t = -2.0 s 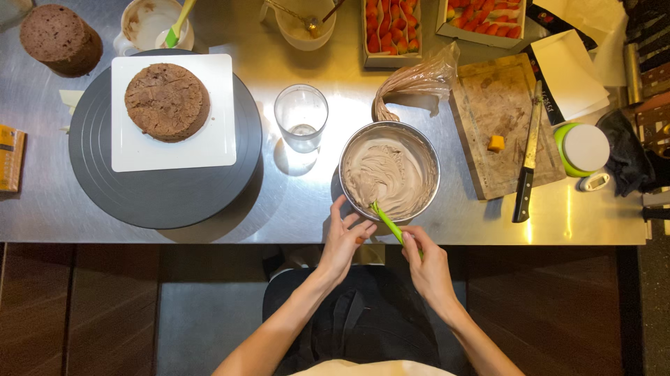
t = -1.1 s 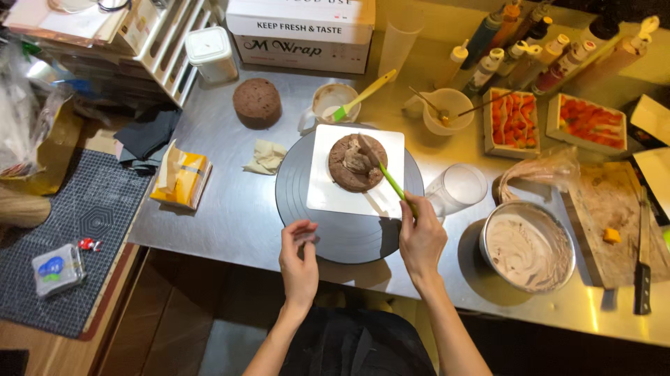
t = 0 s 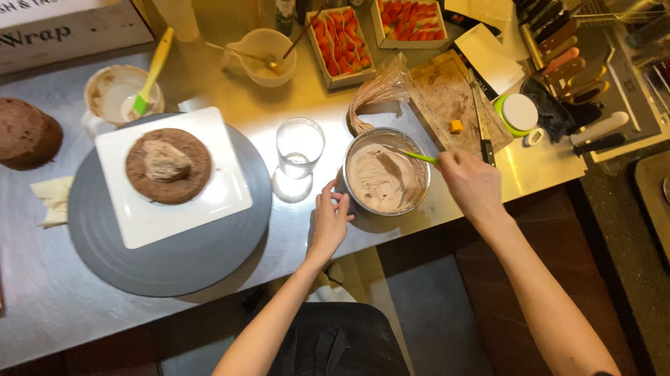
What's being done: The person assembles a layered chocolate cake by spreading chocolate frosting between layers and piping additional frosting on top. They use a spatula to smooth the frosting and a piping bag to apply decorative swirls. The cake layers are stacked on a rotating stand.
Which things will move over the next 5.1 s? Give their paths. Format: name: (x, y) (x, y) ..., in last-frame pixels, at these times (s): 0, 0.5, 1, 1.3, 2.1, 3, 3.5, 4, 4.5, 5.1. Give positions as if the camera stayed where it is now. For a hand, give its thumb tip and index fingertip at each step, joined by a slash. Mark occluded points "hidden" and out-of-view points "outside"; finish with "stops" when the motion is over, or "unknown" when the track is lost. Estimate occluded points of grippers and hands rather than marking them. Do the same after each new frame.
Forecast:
green silicone spatula: (415, 156) (395, 161) (403, 192) (403, 206) (207, 168) (432, 180) stops
pink-handled palette knife: hidden hidden hidden hidden hidden hidden hidden hidden outside (335, 248)
left hand: (347, 197)/(338, 182) (352, 191)/(342, 175) (350, 189)/(343, 173) (360, 198)/(348, 183) (183, 286)/(191, 272) (523, 160)/(527, 166) (523, 157)/(525, 155) (550, 131)/(549, 127) (624, 69)/(614, 59) (282, 209)/(321, 176)
right hand: (438, 166)/(445, 164) (412, 171)/(415, 166) (422, 197)/(420, 191) (418, 209)/(412, 212) (243, 198)/(241, 185) (522, 148)/(517, 148) (571, 60)/(581, 56) (566, 49)/(568, 52) outside (357, 236)/(367, 285)

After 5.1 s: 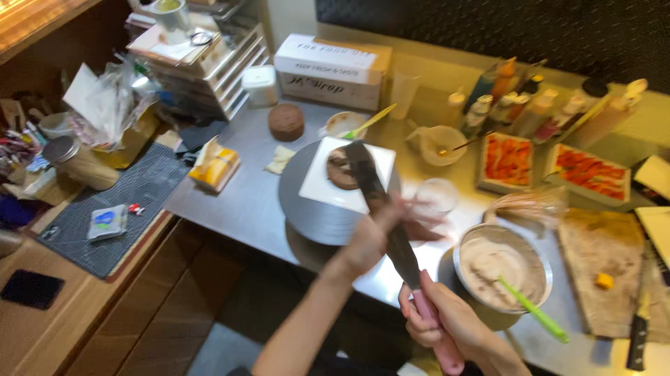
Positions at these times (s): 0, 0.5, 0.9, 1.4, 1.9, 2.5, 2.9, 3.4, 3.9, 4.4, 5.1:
pink-handled palette knife: (405, 266) (313, 235) (401, 196) (382, 203) (354, 205) (341, 222) (338, 226) (340, 246) (338, 245) (363, 219) (392, 190)
round gray cake turntable: (337, 192) (337, 192) (337, 192) (352, 192) (345, 188) (350, 186) (347, 185) (350, 188) (343, 184) (348, 187) (351, 190)
white square cake board: (345, 174) (345, 174) (345, 174) (353, 176) (338, 176) (337, 186) (334, 185) (347, 198) (352, 188) (341, 183) (348, 178)
round chocolate cake layer: (344, 168) (344, 168) (344, 168) (347, 162) (331, 162) (327, 176) (325, 176) (338, 192) (350, 183) (338, 177) (342, 171)
left hand: (396, 199)/(428, 207) (239, 139)/(253, 105) (314, 174)/(320, 168) (301, 190)/(311, 181) (295, 212)/(304, 194) (285, 203)/(295, 194) (284, 212)/(295, 197) (292, 209)/(300, 202) (299, 229)/(314, 216) (296, 202)/(307, 189) (298, 165)/(306, 160)
right hand: (425, 270)/(408, 311) (321, 257)/(315, 260) (398, 208)/(397, 187) (375, 209)/(374, 188) (348, 213)/(350, 194) (337, 232)/(340, 209) (333, 233)/(339, 217) (334, 252)/(345, 237) (331, 249)/(343, 235) (358, 223)/(366, 212) (384, 196)/(383, 181)

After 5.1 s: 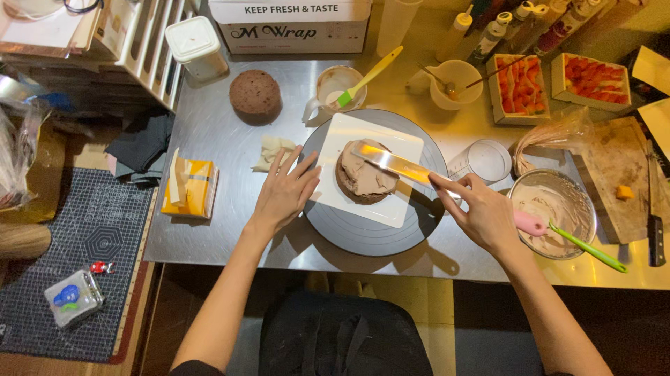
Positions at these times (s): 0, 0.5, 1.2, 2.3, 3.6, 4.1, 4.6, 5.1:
pink-handled palette knife: (448, 186) (435, 184) (448, 201) (448, 201) (461, 244) (442, 250) (443, 216) (417, 188)
white square cake board: (365, 170) (379, 170) (374, 187) (350, 175) (373, 191) (390, 182) (374, 160) (357, 155)
round chocolate cake layer: (367, 171) (376, 167) (378, 180) (354, 177) (378, 186) (390, 176) (373, 156) (359, 155)
left hand: (312, 184)/(317, 173) (342, 221)/(346, 206) (333, 216)/(331, 208) (310, 224)/(319, 205) (332, 226)/(331, 215) (358, 244)/(357, 238) (335, 209)/(338, 198) (325, 214)/(330, 198)
right hand: (440, 195)/(431, 176) (433, 194)/(422, 177) (443, 210)/(437, 191) (448, 215)/(438, 193) (455, 252)/(453, 233) (441, 262)/(443, 239) (433, 224)/(437, 205) (429, 219)/(422, 191)

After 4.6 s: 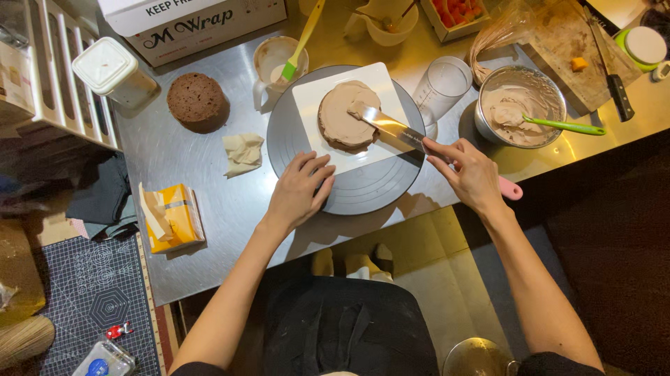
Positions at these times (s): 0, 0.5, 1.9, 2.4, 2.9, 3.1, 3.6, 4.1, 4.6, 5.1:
pink-handled palette knife: (435, 149) (403, 131) (352, 51) (346, 64) (318, 88) (304, 84) (310, 70) (326, 52) (395, 59) (470, 167)
round gray cake turntable: (345, 140) (345, 141) (360, 140) (356, 137) (354, 142) (353, 140) (356, 142) (358, 144) (355, 136) (351, 140)
white square cake board: (352, 119) (333, 120) (377, 129) (372, 147) (344, 154) (340, 149) (342, 134) (365, 122) (376, 137) (368, 148)
round chocolate cake layer: (350, 116) (335, 120) (373, 122) (374, 142) (349, 150) (341, 145) (342, 131) (362, 123) (370, 126) (369, 140)
left hand: (332, 181)/(330, 170) (324, 189)/(323, 173) (355, 178)/(347, 166) (373, 198)/(367, 189) (314, 175)/(305, 172) (366, 207)/(355, 197) (313, 173)/(305, 169) (357, 176)/(345, 179) (322, 140)/(320, 136) (324, 143)/(322, 116)
right hand: (429, 160)/(426, 141) (424, 156)/(409, 132) (361, 109)/(367, 68) (356, 120)/(360, 77) (337, 116)/(335, 101) (325, 109)/(320, 89) (331, 90)/(328, 75) (340, 77)/(334, 60) (420, 89)/(390, 85) (464, 168)/(463, 151)

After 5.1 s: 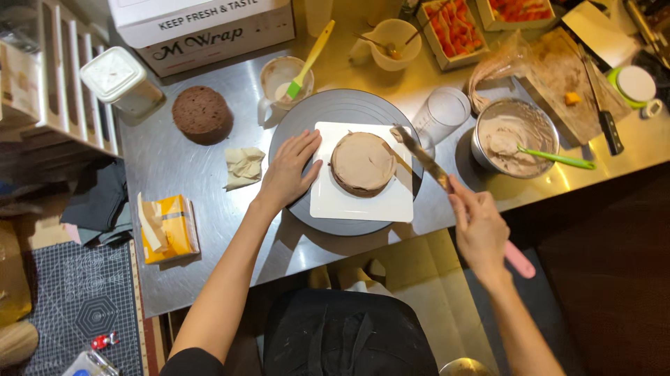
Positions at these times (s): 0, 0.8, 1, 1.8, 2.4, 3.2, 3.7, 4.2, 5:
pink-handled palette knife: (459, 196) (432, 218) (426, 225) (428, 218) (440, 153) (423, 188) (411, 190) (415, 208) (572, 209)
white square cake board: (362, 171) (364, 167) (361, 162) (365, 161) (363, 178) (337, 173) (334, 173) (331, 177) (373, 170)
round chocolate cake layer: (363, 163) (361, 161) (359, 157) (363, 154) (365, 172) (340, 169) (336, 168) (337, 171) (383, 159)
left hand: (320, 163)/(319, 138) (323, 188)/(310, 165) (324, 195)/(312, 172) (310, 184)/(313, 164) (362, 229)/(357, 219) (294, 190)/(294, 180) (289, 195)/(290, 184) (302, 218)/(300, 202) (476, 172)/(495, 183)
right hand: (454, 198)/(453, 180) (427, 220)/(431, 200) (420, 222)/(426, 204) (421, 221)/(420, 197) (429, 160)/(420, 142) (415, 194)/(402, 176) (404, 198)/(394, 180) (405, 211)/(400, 191) (548, 203)/(551, 187)

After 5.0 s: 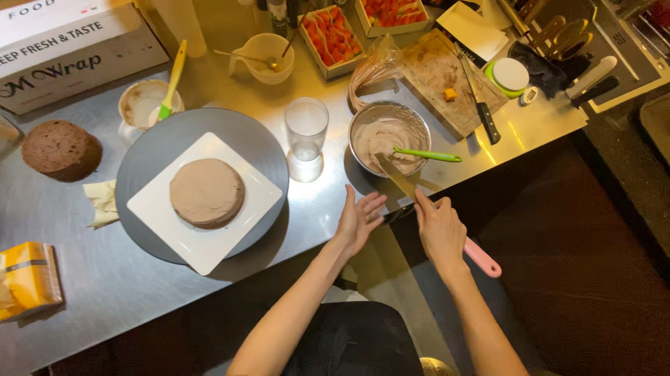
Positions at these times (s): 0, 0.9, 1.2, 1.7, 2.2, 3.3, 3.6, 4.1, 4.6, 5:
pink-handled palette knife: (434, 212) (512, 210) (432, 136) (429, 139) (411, 140) stops
piping bag of chocolate frosting: (372, 71) (372, 71) (372, 71) (363, 74) outside (215, 80) (266, 107) (285, 82) (299, 84) (293, 92)
left hand: (348, 185)/(379, 192) (334, 188)/(382, 186) (356, 153)/(365, 167) (354, 82)/(344, 78) outside (118, 147)/(166, 117) (201, 171)/(186, 149) (203, 173)/(196, 158) (206, 161)/(202, 151) (185, 161)/(211, 136)
right hand: (418, 208)/(420, 191) (488, 198)/(486, 213) (426, 149)/(424, 128) (418, 140)/(420, 119) outside (190, 93)/(175, 109) (256, 68)/(251, 106) (273, 54)/(265, 91) (272, 53)/(257, 98) (264, 68)/(244, 106)

